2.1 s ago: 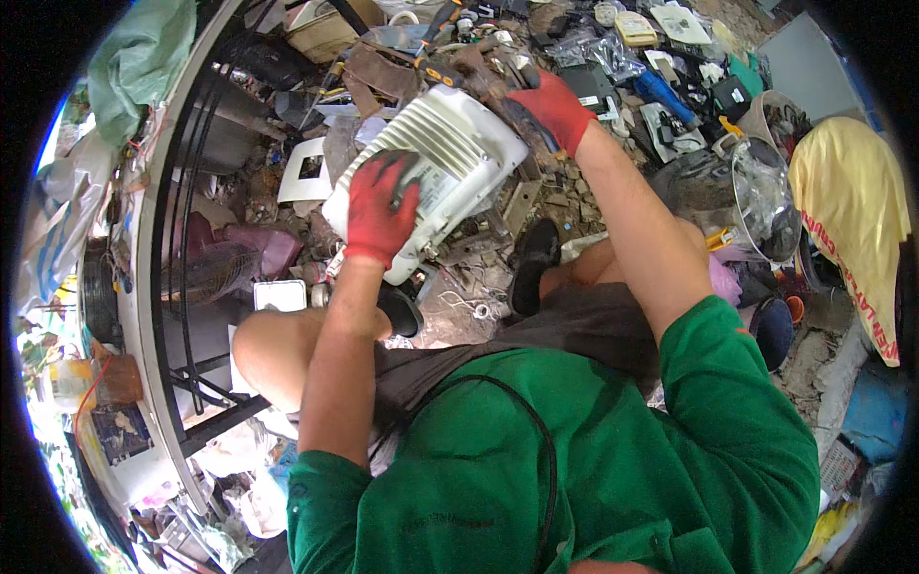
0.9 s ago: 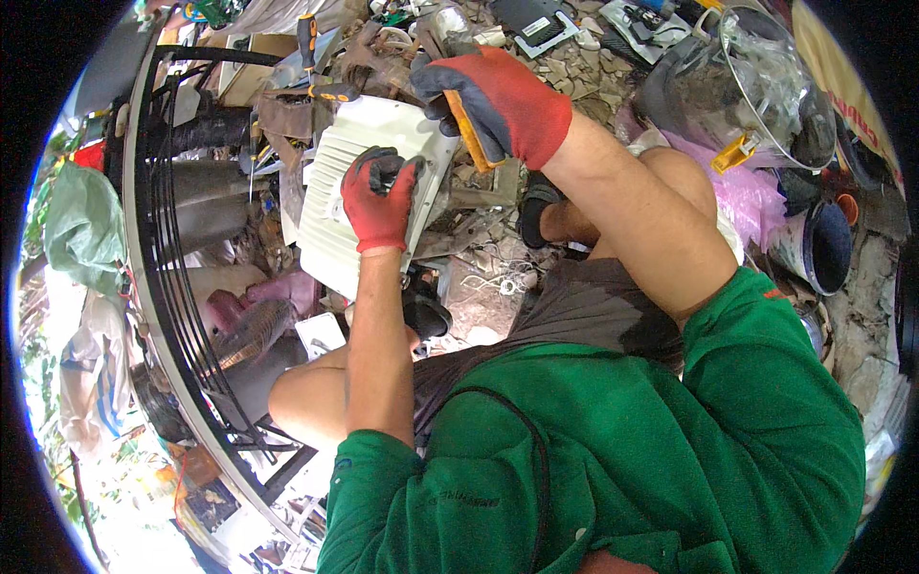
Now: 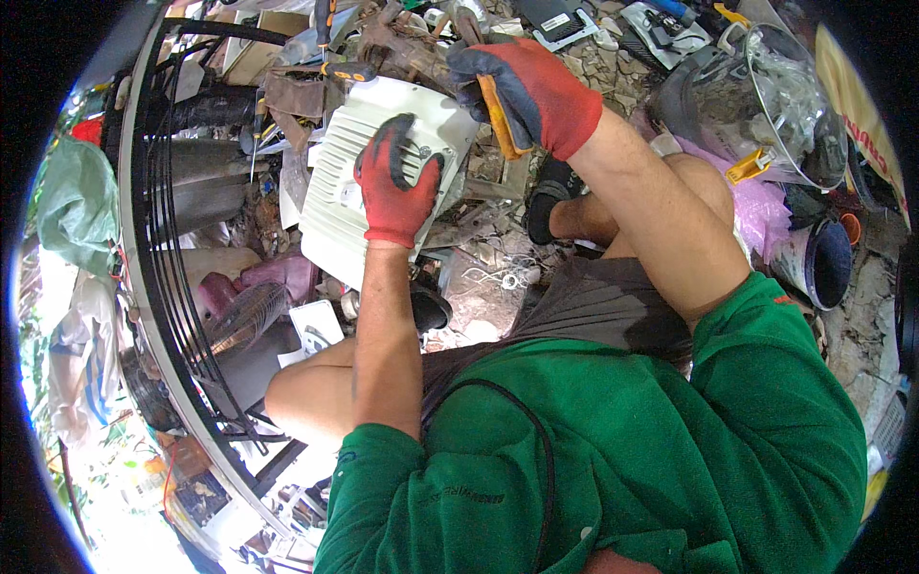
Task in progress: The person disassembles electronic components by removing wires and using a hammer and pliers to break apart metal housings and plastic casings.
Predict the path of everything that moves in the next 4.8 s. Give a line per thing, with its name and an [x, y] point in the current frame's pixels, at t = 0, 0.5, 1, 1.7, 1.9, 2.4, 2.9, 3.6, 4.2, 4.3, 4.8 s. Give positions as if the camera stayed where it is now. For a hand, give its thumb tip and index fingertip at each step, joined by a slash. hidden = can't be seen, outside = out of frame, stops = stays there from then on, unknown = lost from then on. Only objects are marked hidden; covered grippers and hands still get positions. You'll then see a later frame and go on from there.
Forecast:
yellow-handled pliers: [492, 103] [493, 103] [495, 100] [494, 100] [489, 102] [491, 100] [511, 87] [512, 83] [508, 95] [495, 110] [496, 91]
small metal connector: [418, 149] [412, 157] [417, 148] [416, 148] [410, 158] [411, 154] hidden hidden hidden hidden [246, 198]
left hand: [431, 155]/[416, 136] [429, 155]/[412, 140] [438, 156]/[418, 134] [426, 152]/[412, 135] [425, 156]/[413, 138] [426, 153]/[410, 136] [447, 147]/[420, 133] [451, 142]/[432, 134] [388, 137]/[378, 137] [329, 156]/[318, 152] [253, 181]/[254, 178]
right hand: [456, 52]/[458, 82] [461, 51]/[462, 83] [461, 52]/[462, 81] [461, 64]/[455, 79] [458, 62]/[450, 80] [459, 53]/[456, 81] [480, 69]/[475, 73] [487, 46]/[479, 59] [484, 59]/[478, 72] [482, 64]/[477, 73] [472, 57]/[472, 68]

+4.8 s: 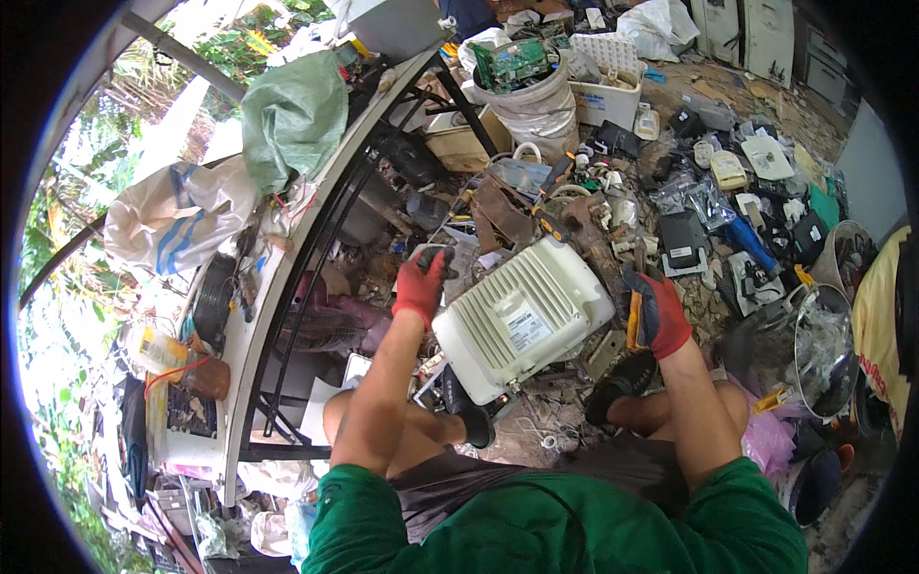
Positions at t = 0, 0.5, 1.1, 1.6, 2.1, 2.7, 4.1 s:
yellow-handled pliers: [636, 301] [631, 308] [615, 325] [557, 299] [529, 338] [563, 339] [553, 312]
left hand: [445, 252]/[441, 249] [431, 198]/[416, 197] [438, 346]/[440, 329] [424, 362]/[438, 338] [434, 372]/[432, 337] [488, 402]/[514, 383] [506, 394]/[525, 375]
right hand: [634, 273]/[629, 279] [625, 279]/[618, 282] [608, 292]/[600, 292] [553, 277]/[542, 276] [524, 346]/[514, 317] [562, 364]/[554, 326] [557, 332]/[564, 298]

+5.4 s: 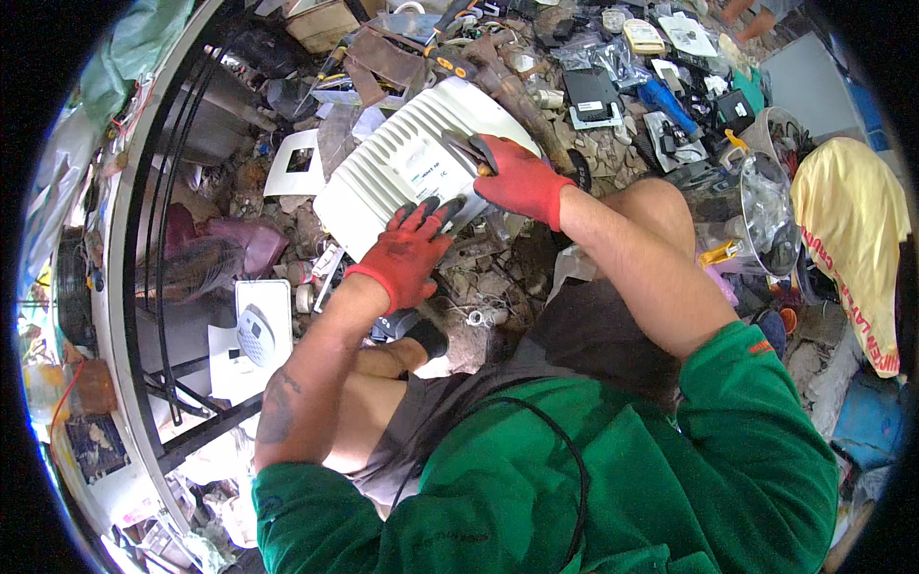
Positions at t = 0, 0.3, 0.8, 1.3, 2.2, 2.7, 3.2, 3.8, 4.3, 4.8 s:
small metal connector: [449, 210] [449, 211] [449, 212] [450, 207] [450, 210] [453, 210] [455, 245] [252, 213] hidden hidden
left hand: [430, 282]/[450, 237] [426, 275]/[448, 236] [427, 276]/[447, 235] [430, 276]/[449, 236] [430, 277]/[447, 239] [432, 278]/[448, 243] [445, 262]/[449, 228] [257, 229]/[226, 195] [77, 328]/[63, 316] [397, 287]/[421, 252]
right hand: [482, 179]/[480, 140] [482, 180]/[482, 139] [482, 181]/[482, 138] [482, 181]/[481, 138] [482, 181]/[480, 137] [480, 183]/[478, 140] [481, 183]/[479, 138] [482, 184]/[483, 137] [458, 187]/[456, 141] [474, 180]/[471, 141]

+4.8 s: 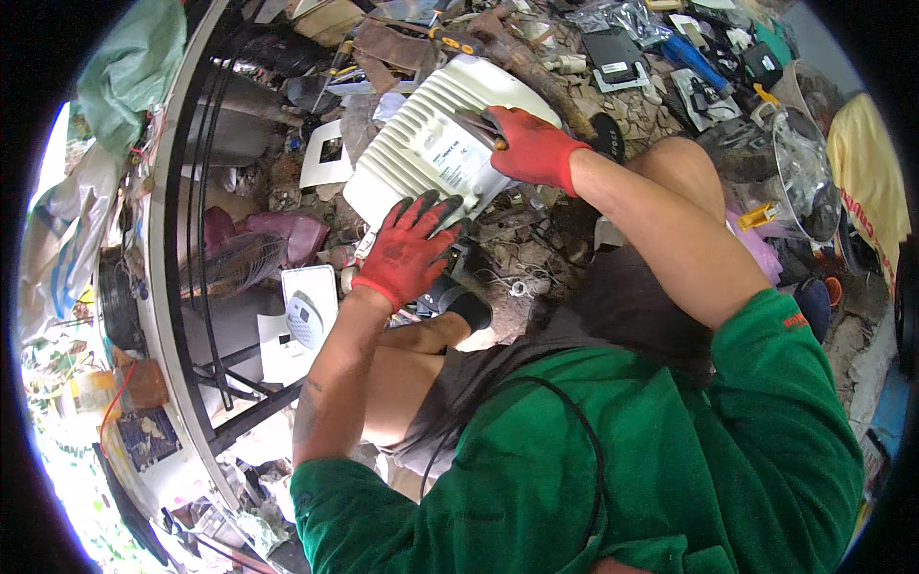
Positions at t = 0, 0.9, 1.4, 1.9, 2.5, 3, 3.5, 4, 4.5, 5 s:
yellow-handled pliers: [487, 131] [493, 128] [513, 136] [526, 297] [510, 279] [520, 276] [536, 256] [533, 225] [535, 233] [528, 189]
left hand: [434, 261]/[454, 226] [451, 242]/[473, 220] [448, 240]/[455, 198] [499, 287]/[510, 276] [494, 273]/[503, 264] [508, 272]/[520, 266] [483, 249]/[483, 232] [465, 238]/[472, 231] [458, 232]/[477, 225] [466, 231]/[476, 219]
right hand: [500, 153]/[495, 114] [504, 152]/[499, 113] [501, 148]/[494, 134] [521, 317]/[496, 284] [536, 303]/[511, 282] [550, 300]/[526, 289] [560, 295]/[533, 261] [566, 256]/[536, 225] [573, 270]/[540, 223] [562, 226]/[531, 192]

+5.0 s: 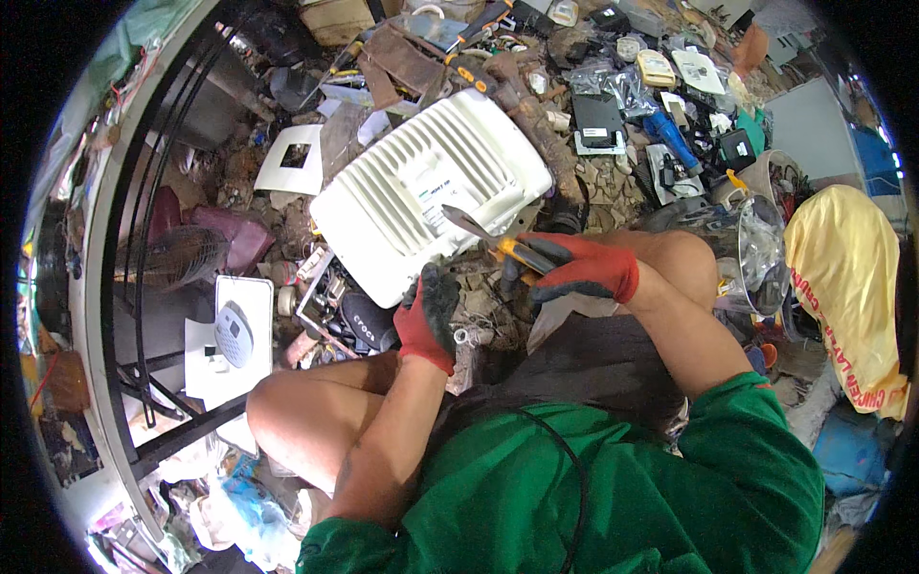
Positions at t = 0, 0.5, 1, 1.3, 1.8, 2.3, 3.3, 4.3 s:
yellow-handled pliers: [500, 245] [443, 181] [415, 173] stops
chisel with black and yellow handle: [467, 73] [467, 73] [467, 73] [453, 72] [462, 20] [504, 239] [436, 154] [320, 164]
left hand: [420, 277]/[430, 266] [416, 277]/[428, 266] [427, 283]/[431, 272] [426, 287]/[429, 275] [316, 289]/[309, 285] [385, 284]/[387, 256] [400, 252]/[412, 232] [381, 255]/[383, 241]
right hand: [535, 290]/[503, 249] [465, 229]/[468, 198] [442, 199]/[442, 155] [457, 100]/[468, 62] [483, 30]/[494, 4] [499, 171]/[515, 123] [449, 83]/[458, 65] [489, 215]/[502, 191]

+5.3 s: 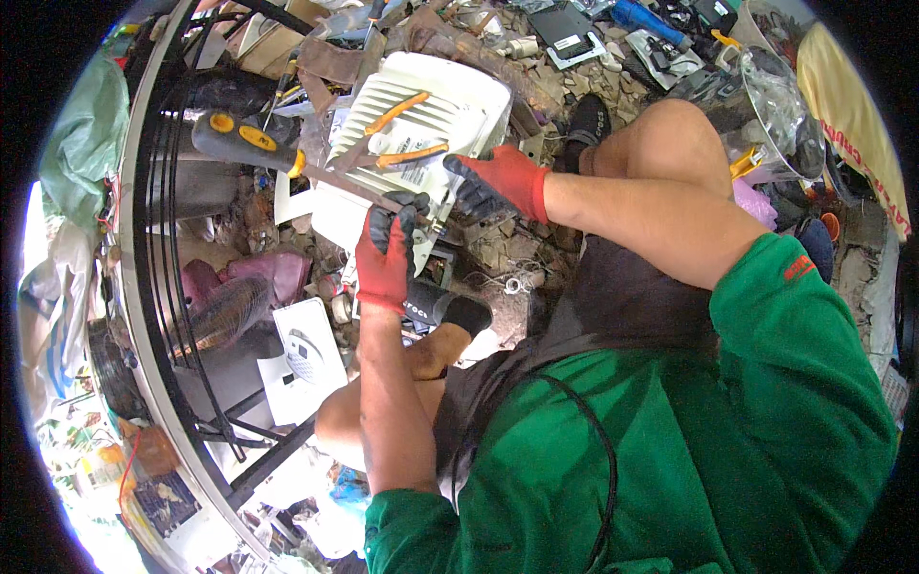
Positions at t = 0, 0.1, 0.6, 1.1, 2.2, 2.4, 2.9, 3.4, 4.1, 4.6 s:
chisel with black and yellow handle: [297, 164] [294, 168] [335, 168] [376, 162] [378, 159] [383, 164] [319, 139] [361, 141] [376, 163] [408, 163]
claw hammer: [485, 60] [485, 60] [485, 60] [506, 48] [537, 99] [544, 137] [663, 85] [590, 143] [565, 146] [711, 119]
left hand: [396, 219]/[399, 209] [392, 222]/[396, 212] [411, 229]/[396, 215] [419, 233]/[399, 215] [418, 229]/[399, 206] [419, 228]/[400, 207] [390, 215]/[381, 198] [402, 224]/[391, 208] [413, 228]/[398, 207] [426, 236]/[411, 210]
right hand: [454, 168]/[469, 177] [450, 168]/[470, 175] [488, 98]/[501, 61] [501, 47]/[501, 45] [687, 260]/[683, 128] [680, 258]/[685, 127] [710, 246]/[720, 135] [668, 284]/[666, 178] [648, 273]/[639, 175] [717, 260]/[723, 133]

